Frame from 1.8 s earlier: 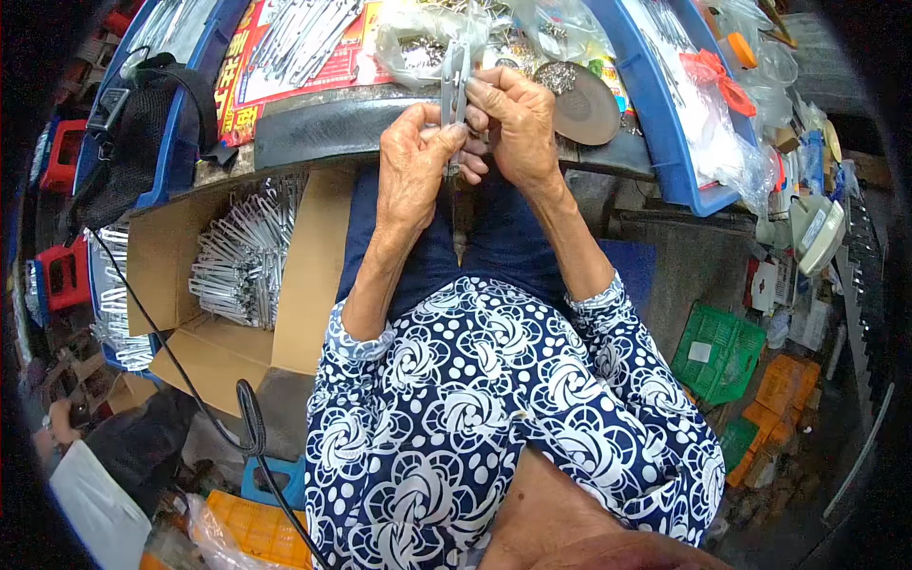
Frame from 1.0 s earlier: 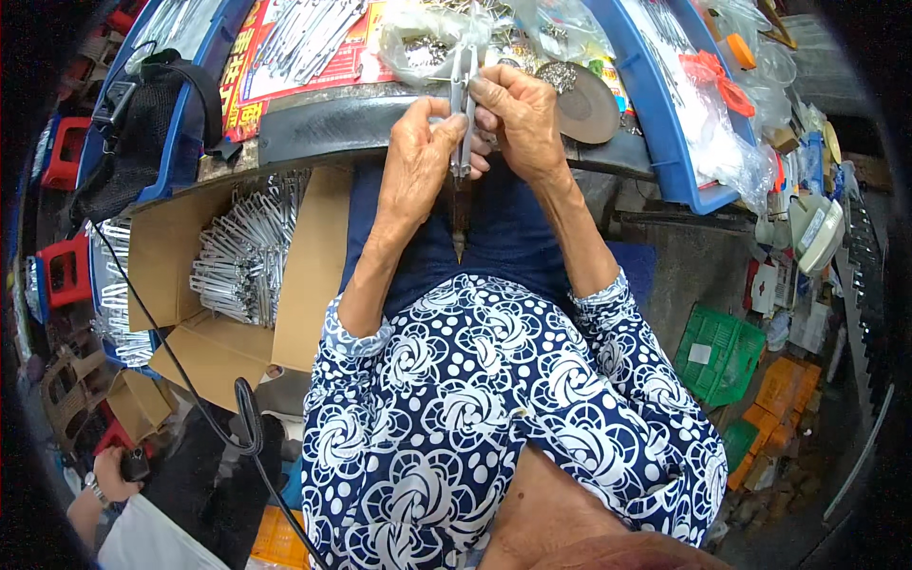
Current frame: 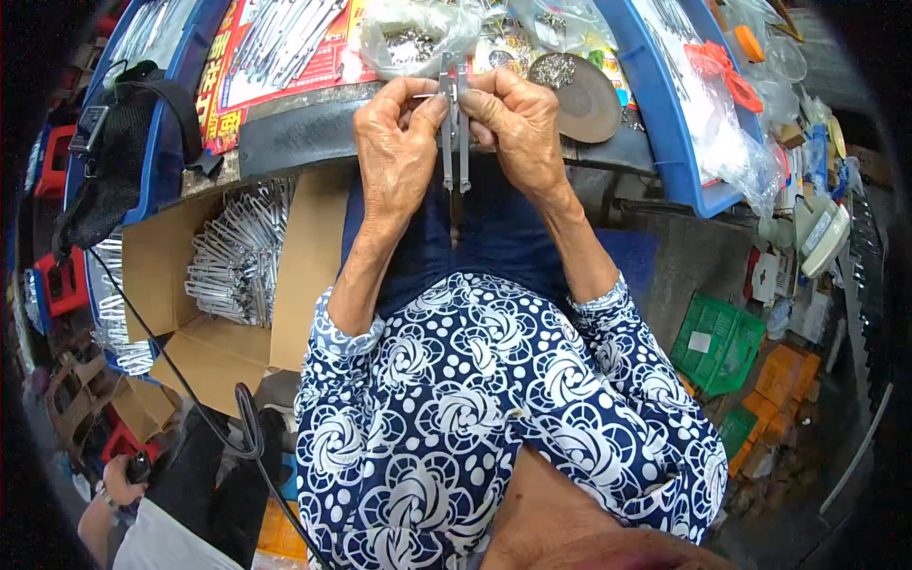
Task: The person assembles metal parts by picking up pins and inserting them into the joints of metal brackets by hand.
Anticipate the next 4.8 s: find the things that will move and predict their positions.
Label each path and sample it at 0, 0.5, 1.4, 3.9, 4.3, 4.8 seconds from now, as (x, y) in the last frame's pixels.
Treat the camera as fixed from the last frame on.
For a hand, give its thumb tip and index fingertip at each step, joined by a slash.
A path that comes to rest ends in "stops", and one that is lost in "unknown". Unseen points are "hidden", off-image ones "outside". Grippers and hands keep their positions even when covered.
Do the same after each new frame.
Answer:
two-armed metal bracket with cross pin: (455, 123) (453, 124) (465, 107) (408, 108) (433, 128) (425, 156)
left hand: (444, 100)/(441, 96) (443, 108)/(441, 102) (475, 121)/(477, 120) (422, 129)/(426, 121) (440, 154)/(441, 147) (429, 178)/(435, 169)
right hand: (462, 93)/(457, 96) (461, 94)/(458, 100) (466, 65)/(472, 87) (512, 220)/(526, 225) (447, 55)/(450, 65) (426, 82)/(437, 95)

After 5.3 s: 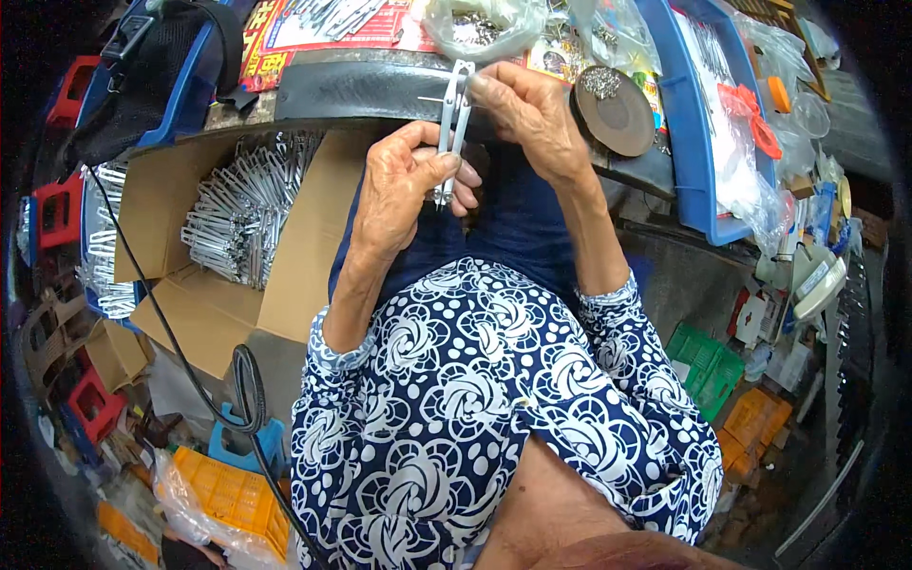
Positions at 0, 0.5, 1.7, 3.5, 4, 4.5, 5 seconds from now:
two-armed metal bracket with cross pin: (452, 133) (447, 139) (452, 146) (267, 220) (252, 215) (234, 216) hidden
left hand: (457, 157)/(463, 150) (454, 163)/(458, 152) (457, 168)/(462, 159) (258, 213)/(262, 209) (248, 205)/(249, 205) (241, 209)/(240, 212) (239, 220)/(233, 225)
right hand: (476, 83)/(473, 101) (446, 118)/(449, 109) (447, 117)/(450, 120) (413, 176)/(416, 178) (409, 169)/(411, 173) stops

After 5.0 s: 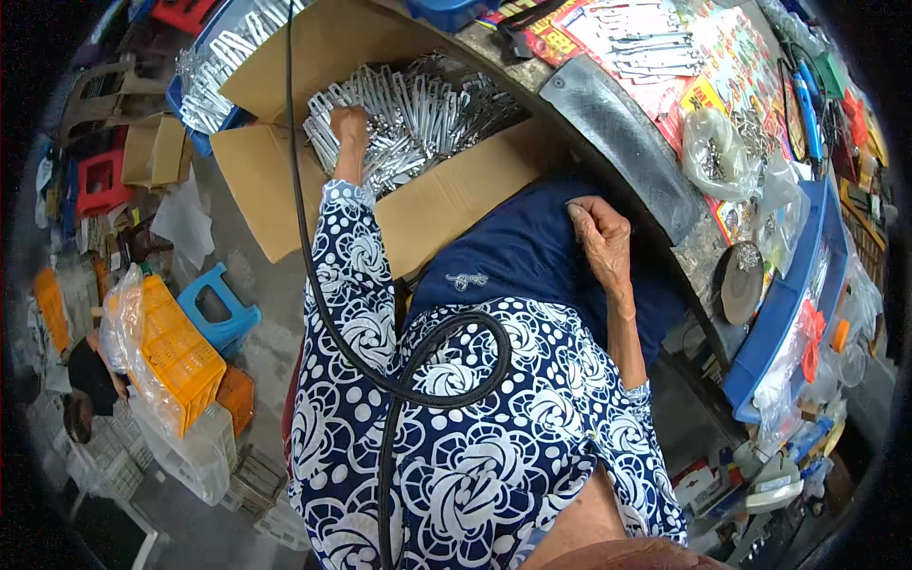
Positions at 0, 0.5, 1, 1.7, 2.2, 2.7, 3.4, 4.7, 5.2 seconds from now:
thin metal pin: hidden hidden hidden hidden hidden (713, 208) (731, 224) stops
left hand: (355, 128)/(347, 129) (333, 126)/(334, 126) (516, 161)/(521, 148) (626, 232)/(636, 225) (655, 240)/(666, 235) (650, 239)/(660, 234) (716, 215)/(717, 212) (731, 206)/(722, 222) (732, 207)/(723, 224)
right hand: (574, 209)/(569, 211) (588, 244)/(586, 236) (750, 220)/(749, 213) (747, 204)/(753, 200) (724, 217)/(730, 219) (716, 210)/(724, 210) (732, 224)/(742, 223) (736, 230)/(742, 226) (735, 232)/(739, 231)

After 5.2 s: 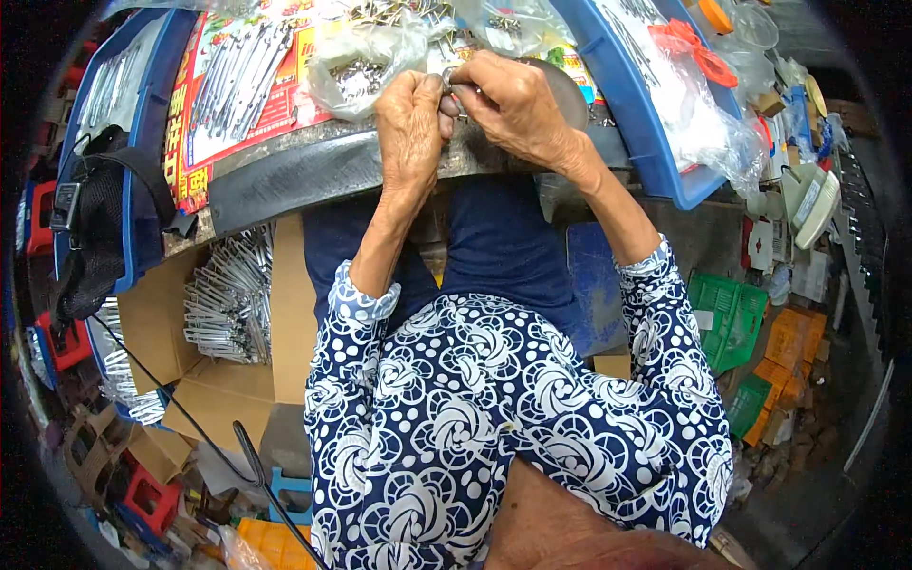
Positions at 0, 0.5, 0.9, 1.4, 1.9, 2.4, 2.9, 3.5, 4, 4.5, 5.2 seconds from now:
thin metal pin: (447, 85) (445, 84) (442, 82) (453, 75) (451, 76) (450, 77) (448, 78) (419, 120) (356, 127) (355, 127) (345, 123)
left hand: (434, 75)/(446, 96) (432, 73)/(444, 97) (430, 72)/(442, 97) (437, 65)/(452, 95) (430, 64)/(447, 99) (444, 88)/(435, 81) (442, 89)/(442, 82) (415, 132)/(411, 125) (355, 132)/(346, 128) (357, 133)/(348, 128) (345, 129)/(343, 126)
right hand: (463, 87)/(465, 81) (458, 86)/(457, 76) (455, 88)/(451, 77) (468, 78)/(470, 76) (474, 82)/(479, 76) (468, 75)/(471, 68) (460, 78)/(461, 72) (424, 116)/(439, 129) (430, 109)/(430, 91) (384, 83)/(381, 73) (371, 78)/(370, 68)

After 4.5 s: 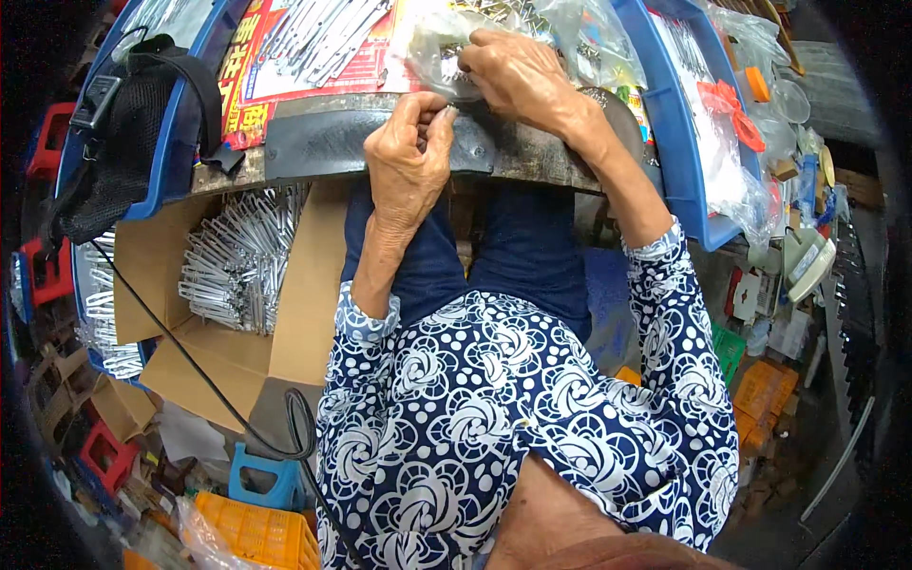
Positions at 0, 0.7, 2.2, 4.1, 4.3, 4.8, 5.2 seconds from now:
single metal bracket arm: hidden hidden hidden (358, 38) (353, 49) (354, 52) (405, 99)
thin metal pin: (450, 107) (441, 101) (514, 136) (524, 153) (526, 150) (535, 142) (574, 122)
left hand: (451, 113)/(442, 107) (440, 106)/(436, 102) (501, 133)/(508, 129) (345, 61)/(340, 54) (344, 79)/(333, 62) (326, 80)/(317, 71) (376, 115)/(353, 85)
right hand: (478, 74)/(479, 64) (475, 66)/(475, 56) (528, 134)/(515, 134) (538, 152)/(537, 155) (539, 152)/(537, 156) (547, 142)/(544, 143) (590, 127)/(584, 129)

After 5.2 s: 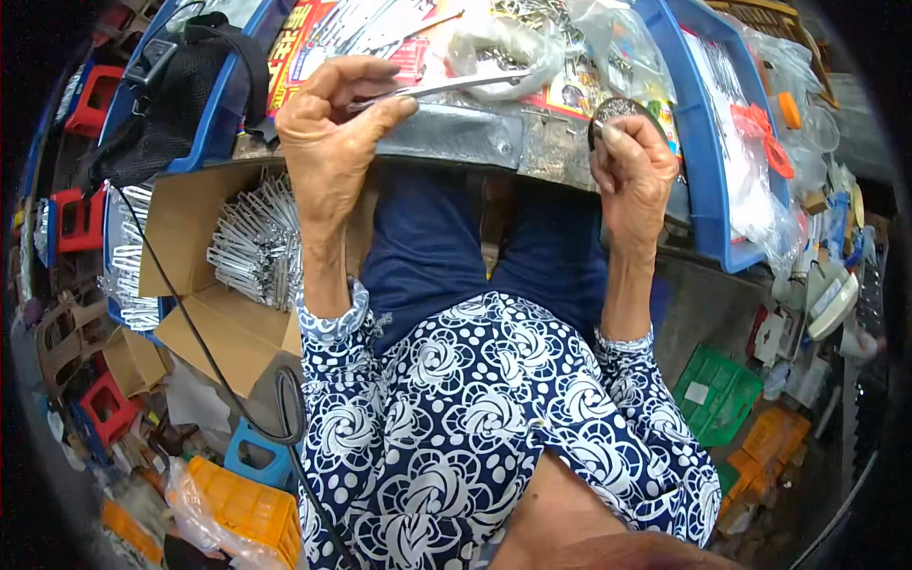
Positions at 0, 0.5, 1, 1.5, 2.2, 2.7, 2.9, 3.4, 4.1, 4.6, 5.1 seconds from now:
single metal bracket arm: (439, 88) (463, 133) (468, 150) (489, 141) (499, 144) (513, 161) (512, 164) (516, 146) (522, 145) (526, 144) (518, 140)
thin metal pin: (598, 125) (581, 130) (538, 131) (525, 125) (522, 125) (523, 132) (524, 134) hidden hidden hidden hidden
left hand: (411, 100)/(393, 71) (426, 104)/(424, 76) (456, 120)/(475, 92) (475, 110)/(494, 95) (489, 110)/(506, 92) (505, 129)/(526, 109) (507, 136)/(527, 112) (521, 142)/(526, 128) (516, 145)/(519, 134) (524, 151)/(528, 143) (519, 148)/(522, 138)
right hand: (614, 131)/(608, 133) (597, 134)/(593, 135) (553, 134)/(546, 136) (540, 128)/(532, 128) (539, 130)/(532, 131) (540, 134)/(536, 138) (542, 135)/(538, 139) (541, 141)/(533, 146) (548, 147)/(538, 158) (542, 125)/(541, 143) (583, 122)/(569, 124)

